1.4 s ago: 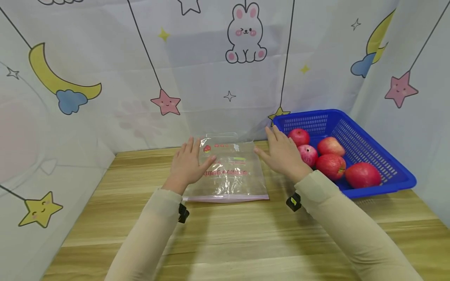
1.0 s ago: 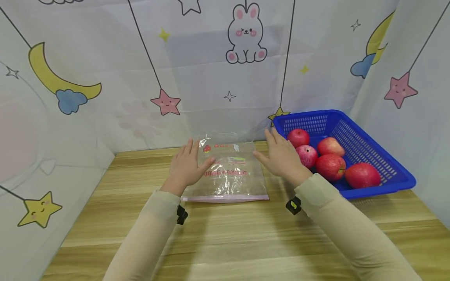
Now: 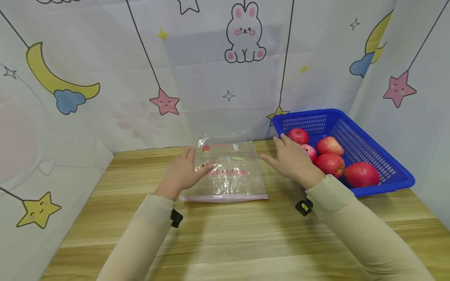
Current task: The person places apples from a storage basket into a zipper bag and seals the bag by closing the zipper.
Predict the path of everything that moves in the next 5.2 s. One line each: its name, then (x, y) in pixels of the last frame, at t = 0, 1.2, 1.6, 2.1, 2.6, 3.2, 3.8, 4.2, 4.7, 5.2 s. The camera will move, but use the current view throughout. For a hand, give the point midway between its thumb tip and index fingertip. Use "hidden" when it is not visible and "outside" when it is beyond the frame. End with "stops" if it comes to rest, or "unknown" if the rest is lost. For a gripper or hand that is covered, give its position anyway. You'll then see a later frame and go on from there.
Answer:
left hand: (201, 154) (197, 169) (195, 177) (191, 187) (187, 196) (184, 192) (189, 196) (192, 194) (195, 197) (197, 193)
right hand: (264, 146) (283, 145) (289, 145) (295, 142) (300, 142) (311, 141) (322, 142) (324, 142) (326, 142) (325, 148)

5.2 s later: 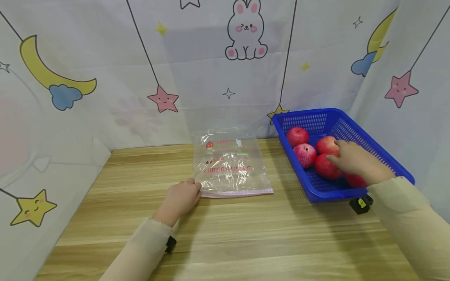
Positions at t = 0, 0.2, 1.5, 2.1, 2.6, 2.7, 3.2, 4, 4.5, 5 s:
clear zipper bag: (230, 165) (230, 165) (231, 158) (232, 157) (234, 157) (234, 157) (234, 160) (239, 158) stops
red apple: (327, 167) (327, 167) (326, 167) (327, 169) (326, 170) (326, 170) (326, 169) (328, 174) (326, 161) (323, 157)
left hand: (196, 192) (196, 189) (191, 175) (194, 170) (199, 168) (200, 168) (201, 171) (206, 170) stops
right hand: (326, 147) (325, 150) (320, 161) (320, 163) (319, 166) (319, 167) (318, 166) (318, 169) (318, 158) (314, 156)

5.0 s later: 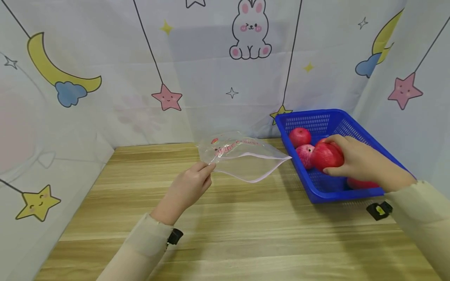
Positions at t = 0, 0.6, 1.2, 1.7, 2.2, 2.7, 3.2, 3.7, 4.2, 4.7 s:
red apple: (326, 158) (318, 157) (299, 165) (285, 169) (271, 170) (265, 163) (262, 157) (209, 151) stops
right hand: (316, 156) (311, 158) (292, 165) (280, 169) (266, 170) (260, 164) (257, 157) (261, 149) (271, 148) (273, 149)

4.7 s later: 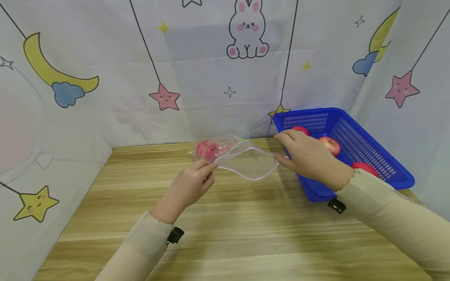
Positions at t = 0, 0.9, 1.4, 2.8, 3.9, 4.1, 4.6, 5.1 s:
right hand: (271, 148) (277, 150) (283, 151) (311, 149) (325, 152) (327, 152) (334, 156) (342, 163)

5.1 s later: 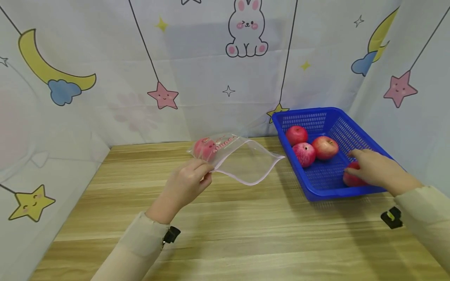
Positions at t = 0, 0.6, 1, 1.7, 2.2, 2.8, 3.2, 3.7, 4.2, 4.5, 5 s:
red apple with yellow blush: (355, 176) (357, 174) (356, 173) (356, 173) (357, 174) (355, 172) (353, 168) (351, 165) (350, 163) stops

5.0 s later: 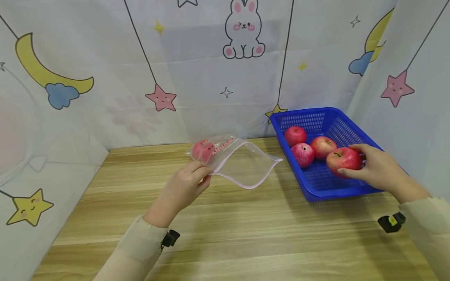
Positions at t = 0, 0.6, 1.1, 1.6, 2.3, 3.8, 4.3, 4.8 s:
red apple with yellow blush: (344, 162) (342, 162) (339, 161) (336, 161) (331, 161) (310, 165) (304, 168) (294, 171)
right hand: (337, 159) (337, 158) (335, 160) (331, 160) (328, 160) (309, 163) (302, 167) (293, 170)

